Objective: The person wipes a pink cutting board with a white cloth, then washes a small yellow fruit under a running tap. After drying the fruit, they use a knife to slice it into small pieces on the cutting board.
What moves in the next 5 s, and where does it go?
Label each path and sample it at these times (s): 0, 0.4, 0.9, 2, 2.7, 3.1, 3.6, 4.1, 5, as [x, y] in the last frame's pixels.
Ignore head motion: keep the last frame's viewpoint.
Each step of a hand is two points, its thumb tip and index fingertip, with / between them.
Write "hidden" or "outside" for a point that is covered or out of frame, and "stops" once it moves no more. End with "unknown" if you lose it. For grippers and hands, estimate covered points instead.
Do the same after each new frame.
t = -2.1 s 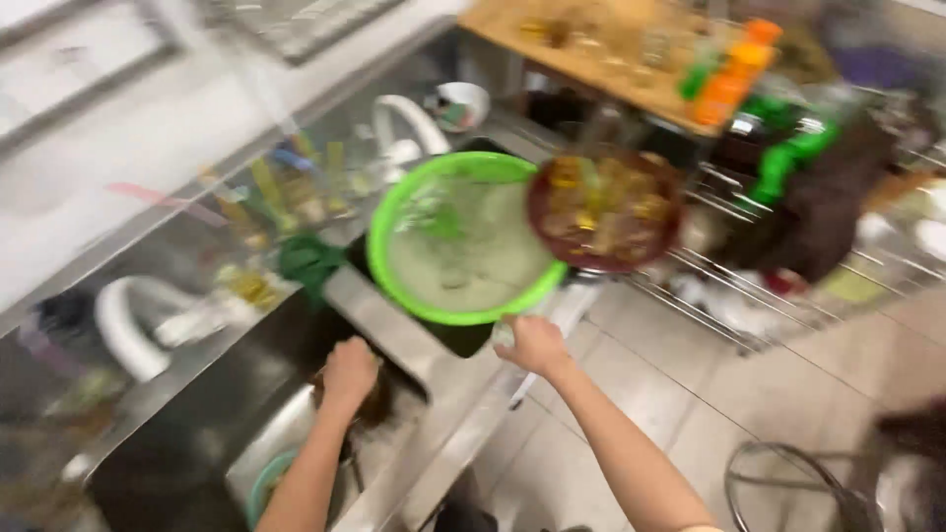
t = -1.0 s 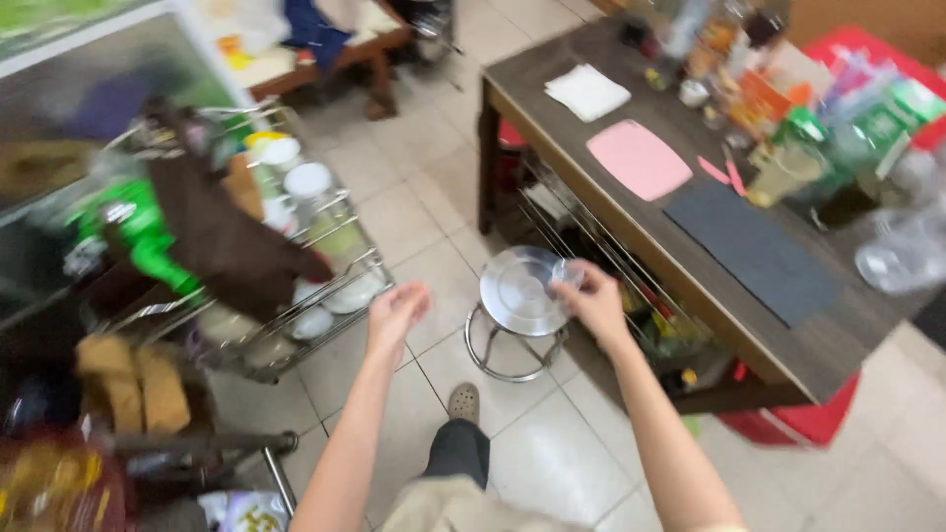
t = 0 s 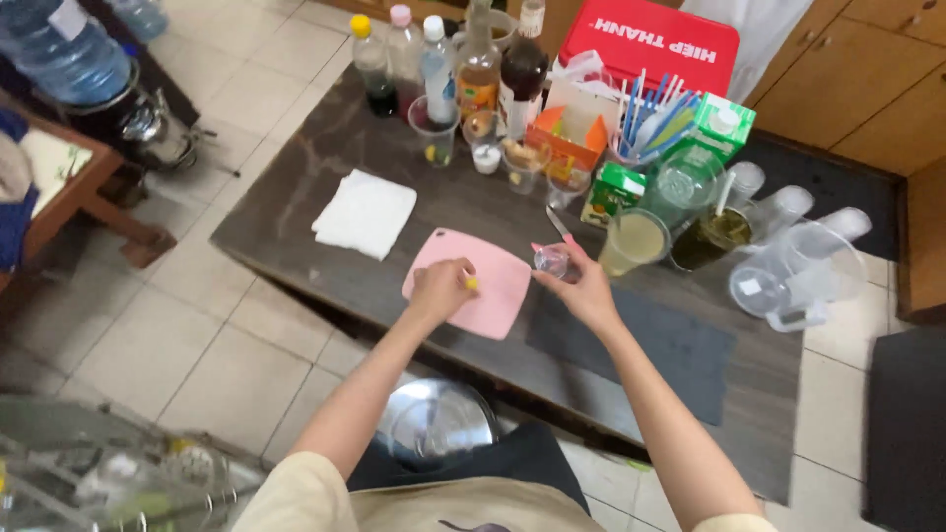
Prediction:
small clear plastic cup: [553, 263] [531, 222] [525, 222] hidden hidden hidden hidden hidden [498, 230]
white cloth: [364, 214] [364, 214] [355, 211] [500, 237] [506, 246] [491, 254] [500, 258] [492, 254] [467, 217]
left hand: [473, 294]/[473, 274] [450, 242]/[447, 221] [396, 202]/[388, 203] [501, 244]/[509, 237] [493, 232]/[494, 232] [493, 244]/[493, 235] [493, 247]/[488, 242] [487, 243]/[492, 238] [483, 210]/[482, 200]
right hand: [533, 276]/[547, 250] [512, 233]/[530, 209] [510, 230]/[527, 208] [530, 223]/[507, 252] [509, 221]/[501, 246] [513, 244]/[501, 251] [505, 231]/[495, 270] [511, 242]/[500, 244] [496, 243]/[509, 218]

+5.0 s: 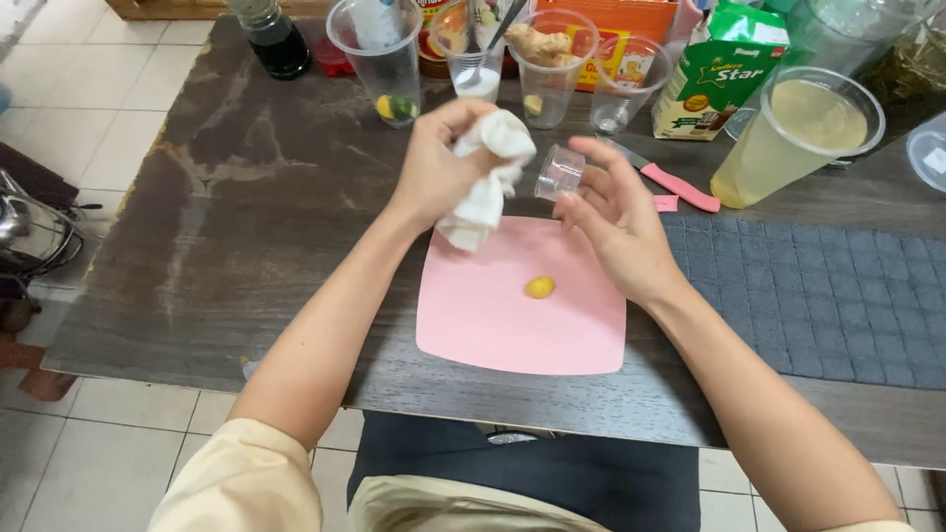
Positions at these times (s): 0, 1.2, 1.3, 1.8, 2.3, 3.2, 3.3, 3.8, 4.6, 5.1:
small clear plastic cup: [560, 173] [552, 184] [551, 185] [585, 165] [632, 129] [466, 150] [466, 144] [491, 156] outside outside
white cloth: [485, 174] [518, 209] [506, 214] [473, 154] [474, 145] [460, 135] [462, 131] [479, 140] [453, 146] [474, 157]
left hand: [517, 148]/[511, 129] [539, 183]/[527, 171] [534, 193]/[525, 178] [497, 155]/[501, 125] [457, 92]/[478, 76] [433, 88]/[460, 115] [432, 89]/[465, 116] [440, 94]/[473, 172] [443, 103]/[463, 87] [450, 99]/[484, 77]
right hand: [566, 197]/[571, 145] [556, 196]/[550, 162] [546, 209]/[545, 163] [572, 193]/[607, 151] [594, 171]/[637, 77] [495, 197]/[474, 165] [495, 196]/[476, 164] [487, 187]/[486, 135] outside outside

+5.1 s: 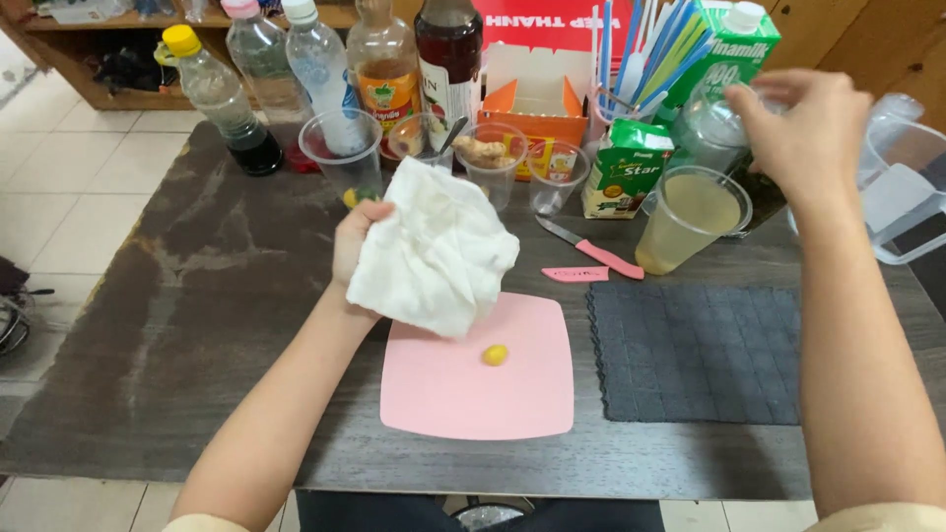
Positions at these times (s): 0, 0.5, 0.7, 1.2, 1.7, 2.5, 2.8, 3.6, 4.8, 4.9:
small yellow fruit: [495, 355] [495, 355] [495, 355] [495, 355] [495, 355] [459, 295] [460, 293] [464, 293] [459, 293] [456, 295]
white cloth: [433, 248] [344, 318] [310, 339] [260, 335] stops
pink-handled knife: [588, 247] [582, 245] [583, 246] [588, 240] [547, 271] [511, 312] [506, 310] [494, 305] stops
pink cutting board: [477, 365] [477, 365] [477, 365] [477, 365] [466, 332] [464, 324] stops
left hand: [409, 205]/[438, 183] [347, 243]/[374, 247] [306, 304]/[317, 310] [350, 305]/[363, 243] [457, 380]/[469, 285] [477, 318]/[468, 293] [468, 311]/[465, 293] [469, 311]/[470, 302] stops
right hand: [727, 85]/[750, 84] [587, 264]/[581, 240] [595, 266]/[585, 242] [604, 253]/[592, 229] [565, 276]/[547, 268] [531, 330]/[506, 304] [529, 330]/[498, 302] [514, 323]/[487, 301] [497, 322]/[515, 342] [497, 317]/[512, 342]

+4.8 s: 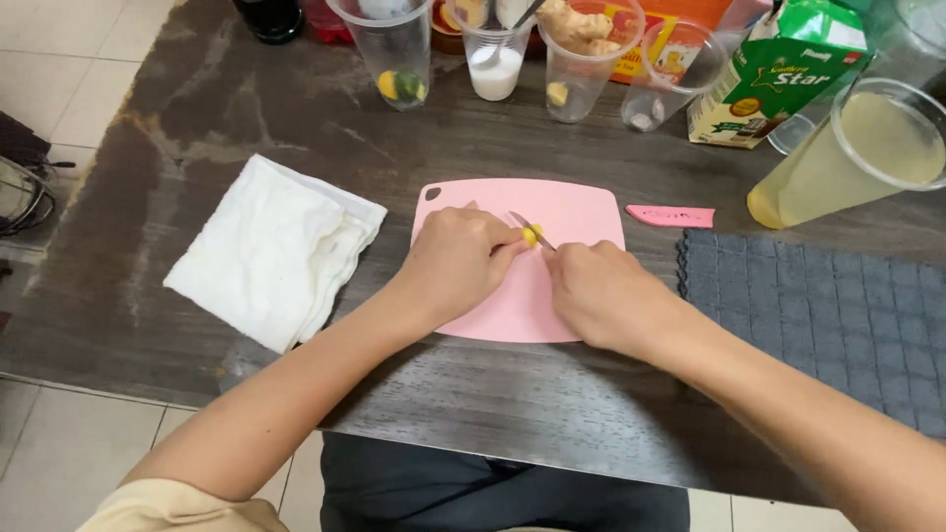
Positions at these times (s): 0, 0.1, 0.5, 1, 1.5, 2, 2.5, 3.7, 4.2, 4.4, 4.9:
small yellow fruit: [531, 233] [527, 235] [530, 240] [525, 243] [516, 243] [503, 231] [507, 241] [519, 241] stops
pink-handled knife: [551, 248] [548, 250] [557, 259] [587, 294] [600, 240] [590, 242] [575, 250] [555, 252] [550, 254] stops
left hand: [525, 245]/[528, 234] [521, 248]/[522, 236] [522, 253]/[525, 244] [515, 252]/[519, 236] [504, 258]/[518, 235] [497, 239]/[504, 209] [498, 247]/[507, 237] [525, 247]/[530, 239] stops
right hand: [555, 265]/[570, 289] [558, 259]/[567, 289] [552, 263]/[569, 297] [591, 306]/[612, 337] [603, 259]/[590, 248] [608, 264]/[577, 226] [598, 272]/[565, 236] [606, 292]/[547, 233] [597, 296]/[538, 239] [595, 298]/[540, 240] [593, 305]/[542, 243]

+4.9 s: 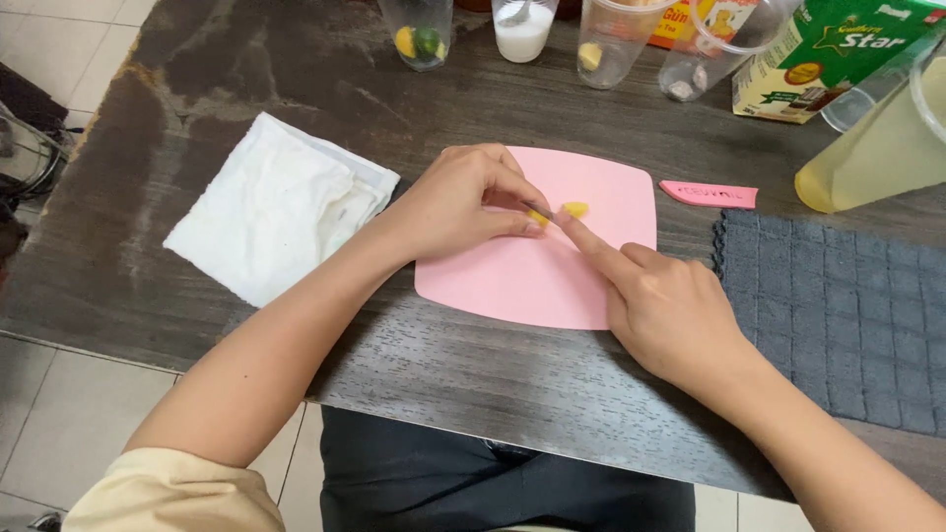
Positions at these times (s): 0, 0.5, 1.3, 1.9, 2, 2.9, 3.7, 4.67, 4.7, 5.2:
small yellow fruit: [538, 217] [538, 217] [534, 219] [536, 220] [536, 220] hidden [548, 229] [577, 222] stops
pink-handled knife: [569, 232] [567, 233] [570, 228] [591, 245] [595, 245] [595, 252] [589, 256] [617, 251] [619, 248] [625, 247]
left hand: [544, 226]/[555, 213] [544, 228]/[555, 208] [525, 202]/[524, 209] [572, 107]/[582, 120] [613, 106]/[614, 132] [633, 166]/[621, 156] [551, 252]/[557, 222] [577, 231]/[572, 219] [580, 228]/[574, 217] [573, 225]/[577, 224]
right hand: [617, 286]/[565, 218] [613, 291]/[560, 217] [625, 275]/[554, 213] [595, 258]/[591, 211] [589, 260]/[599, 246] [616, 268]/[620, 275] [608, 285]/[617, 288] [628, 274]/[639, 282] [627, 273]/[638, 279] [641, 250]/[633, 287]

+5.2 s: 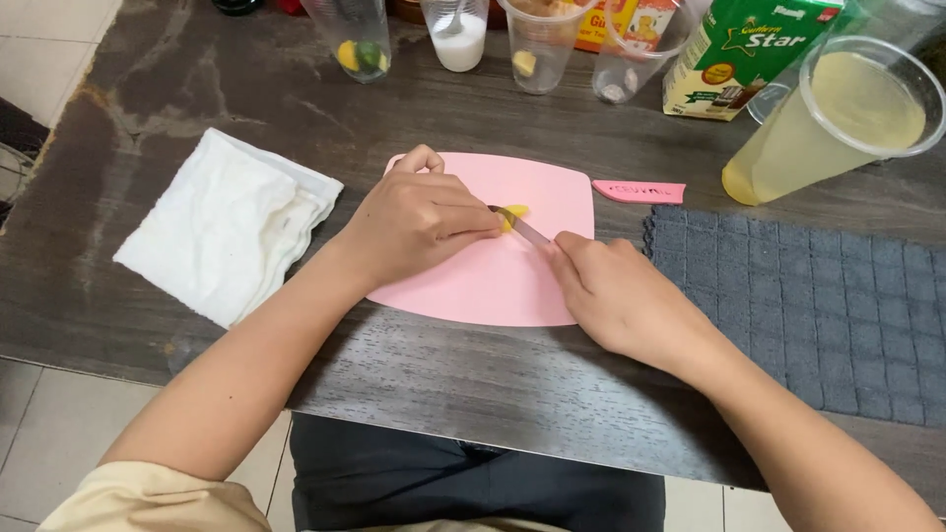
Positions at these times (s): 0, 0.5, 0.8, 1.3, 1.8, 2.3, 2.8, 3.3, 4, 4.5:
small yellow fruit: [504, 222] [505, 224] [506, 225] [510, 224] [509, 222] [531, 269] [556, 308] [549, 320] stops
pink-handled knife: [547, 245] [552, 256] [548, 256] [551, 253] [545, 263] [556, 280] [580, 338] [573, 341] [562, 333] [561, 331]
pink cutting board: [482, 238] [482, 238] [482, 238] [482, 238] [482, 238] [478, 238] [499, 287] [493, 300] stops
left hand: [498, 226]/[500, 225] [498, 229]/[503, 233] [497, 230]/[502, 231] [504, 229]/[504, 235] [504, 229]/[502, 229] [500, 277]/[525, 172] [534, 370]/[561, 226] [544, 333]/[562, 265] [739, 442]/[793, 376] [721, 427]/[743, 377]
right hand: [558, 247]/[560, 284] [559, 274]/[572, 287] [557, 268]/[569, 293] [553, 258]/[567, 294] [544, 279]/[574, 293] [607, 327]/[562, 276] [616, 401]/[574, 323] [611, 407]/[572, 323] [626, 411]/[625, 393] [618, 410]/[632, 411]

